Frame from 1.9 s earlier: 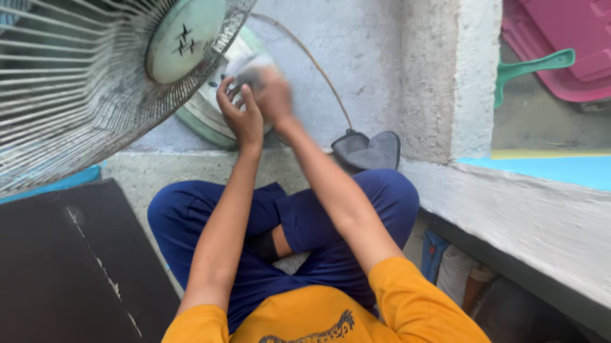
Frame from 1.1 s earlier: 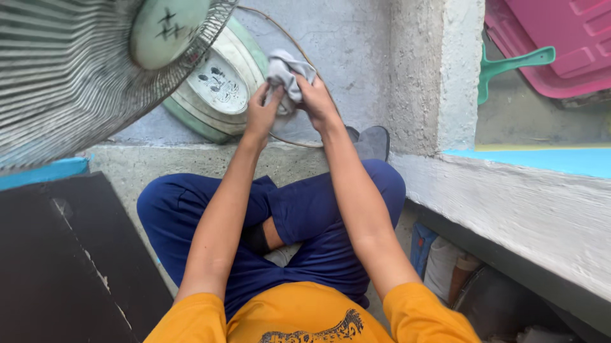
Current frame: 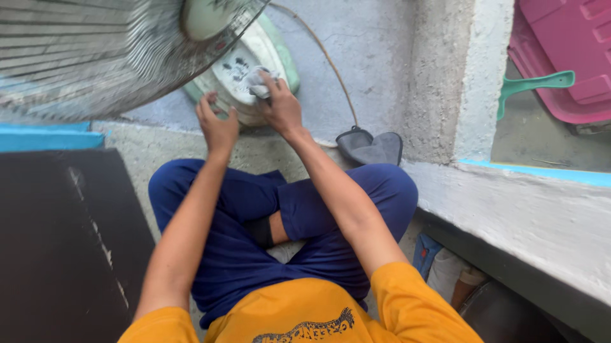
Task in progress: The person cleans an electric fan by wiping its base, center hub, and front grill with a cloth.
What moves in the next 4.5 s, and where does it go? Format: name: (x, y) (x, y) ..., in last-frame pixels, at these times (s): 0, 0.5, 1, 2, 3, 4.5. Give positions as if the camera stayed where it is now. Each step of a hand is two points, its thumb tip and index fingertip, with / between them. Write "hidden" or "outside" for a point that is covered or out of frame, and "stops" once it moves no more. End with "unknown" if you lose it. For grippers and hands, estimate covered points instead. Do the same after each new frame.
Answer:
grey cloth: (260, 84) (264, 81) (267, 78) (250, 67) (236, 104) (224, 85)
left hand: (233, 107)/(213, 89) (234, 117)/(215, 110) (232, 101)/(222, 90) (228, 105)/(224, 99) (225, 108)/(222, 105) (210, 93)/(208, 89)
right hand: (260, 96)/(266, 68) (238, 78)/(251, 68) (282, 72)/(281, 66) (256, 74)/(256, 59) (233, 88)/(234, 81) (231, 95)/(230, 64)

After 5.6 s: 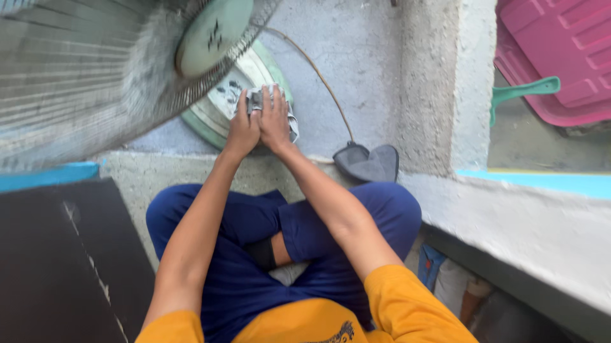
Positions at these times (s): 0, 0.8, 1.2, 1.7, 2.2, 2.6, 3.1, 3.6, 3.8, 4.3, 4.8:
grey cloth: (260, 100) (274, 93) (262, 110) (281, 83) (265, 103) (278, 124) (316, 115) (319, 76) (323, 83) (241, 117) (222, 112)
power cord with plug: (334, 98) (334, 98) (334, 98) (334, 98) (334, 98) (334, 98) (334, 98) (334, 98) (334, 98) (334, 98) (349, 107)
left hand: (254, 112)/(244, 89) (233, 133)/(226, 120) (231, 130)/(222, 118) (257, 102)/(251, 90) (255, 114)/(247, 97) (236, 145)/(232, 134) (296, 120)/(282, 96) (300, 109)/(294, 103) (307, 124)/(292, 112) (224, 122)/(245, 110) (227, 126)/(211, 114)
right hand: (256, 111)/(267, 88) (251, 90)/(255, 67) (268, 123)/(277, 105) (257, 88)/(257, 69) (274, 109)/(278, 87) (300, 117)/(302, 101) (327, 110)/(326, 87) (338, 71)/(342, 54) (341, 67)/(337, 64) (275, 132)/(262, 107) (317, 117)/(315, 120)

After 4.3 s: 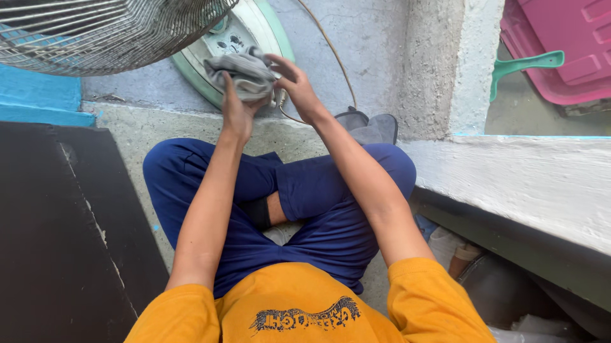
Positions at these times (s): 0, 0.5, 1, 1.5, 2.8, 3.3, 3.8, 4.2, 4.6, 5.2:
grey cloth: (243, 73) (223, 70) (228, 68) (232, 69) (258, 53) (278, 66) (265, 64) (250, 65) (257, 89) (248, 88)
power cord with plug: (342, 69) (349, 73) (343, 54) (356, 60) stops
left hand: (225, 76)/(246, 68) (227, 84)/(211, 72) (222, 85)/(208, 65) (231, 75)/(228, 63) (252, 80)/(246, 73) (253, 110)/(257, 95) (232, 77)/(230, 67) (241, 87)/(225, 80) (229, 94)/(220, 90) (221, 92)/(218, 94)
right hand: (276, 90)/(264, 64) (316, 85)/(314, 89) (351, 54)/(356, 53) (238, 91)/(244, 77) (245, 44)/(251, 29) (269, 89)/(279, 75) (251, 82)/(269, 50) (249, 57)/(265, 29) (270, 93)/(290, 81) (261, 82)/(275, 87)

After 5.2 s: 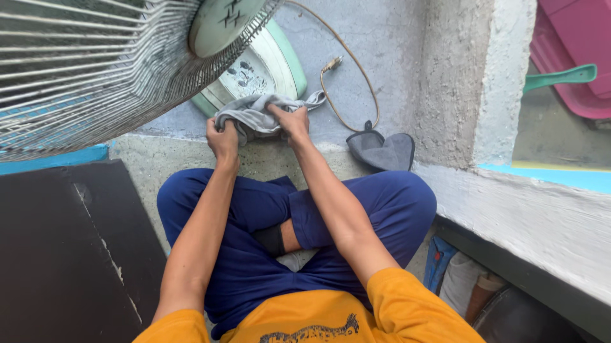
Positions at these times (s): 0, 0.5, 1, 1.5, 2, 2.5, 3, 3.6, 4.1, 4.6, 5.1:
grey cloth: (256, 112) (251, 107) (254, 109) (246, 87) (236, 83) (267, 120) (274, 102) (250, 76) (272, 101) (282, 94) (272, 72)
left hand: (228, 118)/(225, 120) (217, 110)/(215, 109) (220, 111)/(214, 110) (219, 97)/(210, 94) (239, 110)/(221, 87) (247, 125)/(245, 109) (257, 102)/(247, 94) (242, 92)/(233, 80) (265, 113)/(260, 105) (277, 97)/(273, 92) (228, 78)/(215, 73)
right hand: (270, 108)/(284, 110) (262, 103)/(270, 102) (277, 111)/(283, 107) (267, 93)/(276, 70) (243, 96)/(240, 72) (279, 132)/(273, 113) (292, 107)/(300, 87) (249, 88)/(249, 64) (285, 114)/(277, 95) (292, 110)/(296, 89) (335, 62)/(329, 66)

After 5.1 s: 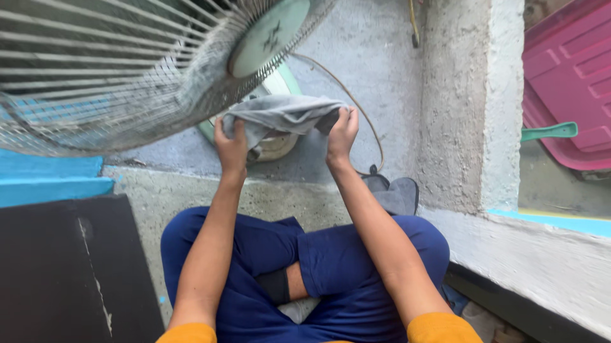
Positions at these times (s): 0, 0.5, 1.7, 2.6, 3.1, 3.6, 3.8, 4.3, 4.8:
grey cloth: (282, 114) (277, 160) (259, 108) (268, 138) (263, 100) (264, 102) (269, 118) (254, 110) (258, 112)
left hand: (239, 119)/(226, 113) (263, 144)/(272, 147) (256, 135)/(249, 115) (263, 153)/(255, 145) (270, 136)/(252, 113) (258, 133)/(257, 124) (257, 142)/(259, 131) (244, 139)/(243, 133) (247, 133)/(246, 127)
right hand: (341, 108)/(335, 112) (287, 138)/(281, 142) (258, 132)/(263, 111) (266, 152)/(275, 138) (259, 101)/(271, 77) (256, 102)/(266, 80) (268, 126)/(276, 105) (254, 121)/(254, 96) (261, 127)/(264, 102)

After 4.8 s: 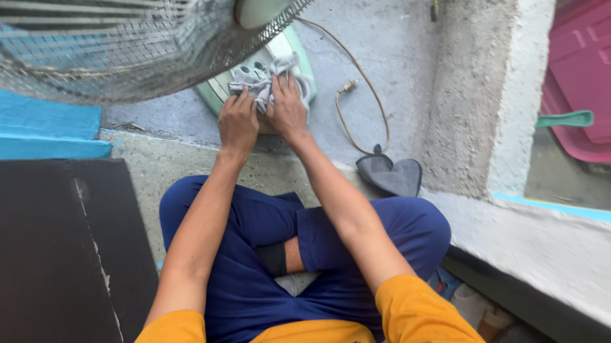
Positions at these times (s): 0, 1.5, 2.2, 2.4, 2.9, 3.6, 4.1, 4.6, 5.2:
grey cloth: (267, 84) (273, 79) (269, 120) (245, 116) (215, 100) (321, 108) (253, 76) (261, 89) (277, 75)
left hand: (255, 105)/(253, 98) (248, 92)/(248, 89) (248, 137)/(244, 130) (215, 121)/(214, 127) (208, 105)/(212, 108) (311, 132)/(306, 127) (233, 97)/(218, 77) (253, 113)/(239, 90) (262, 104)/(254, 86)
right hand: (268, 101)/(273, 74) (263, 72)/(269, 52) (264, 120)/(291, 103) (245, 125)/(243, 98) (217, 97)/(215, 73) (331, 95)/(344, 78) (235, 97)/(246, 67) (261, 114)/(266, 90) (283, 69)/(294, 47)

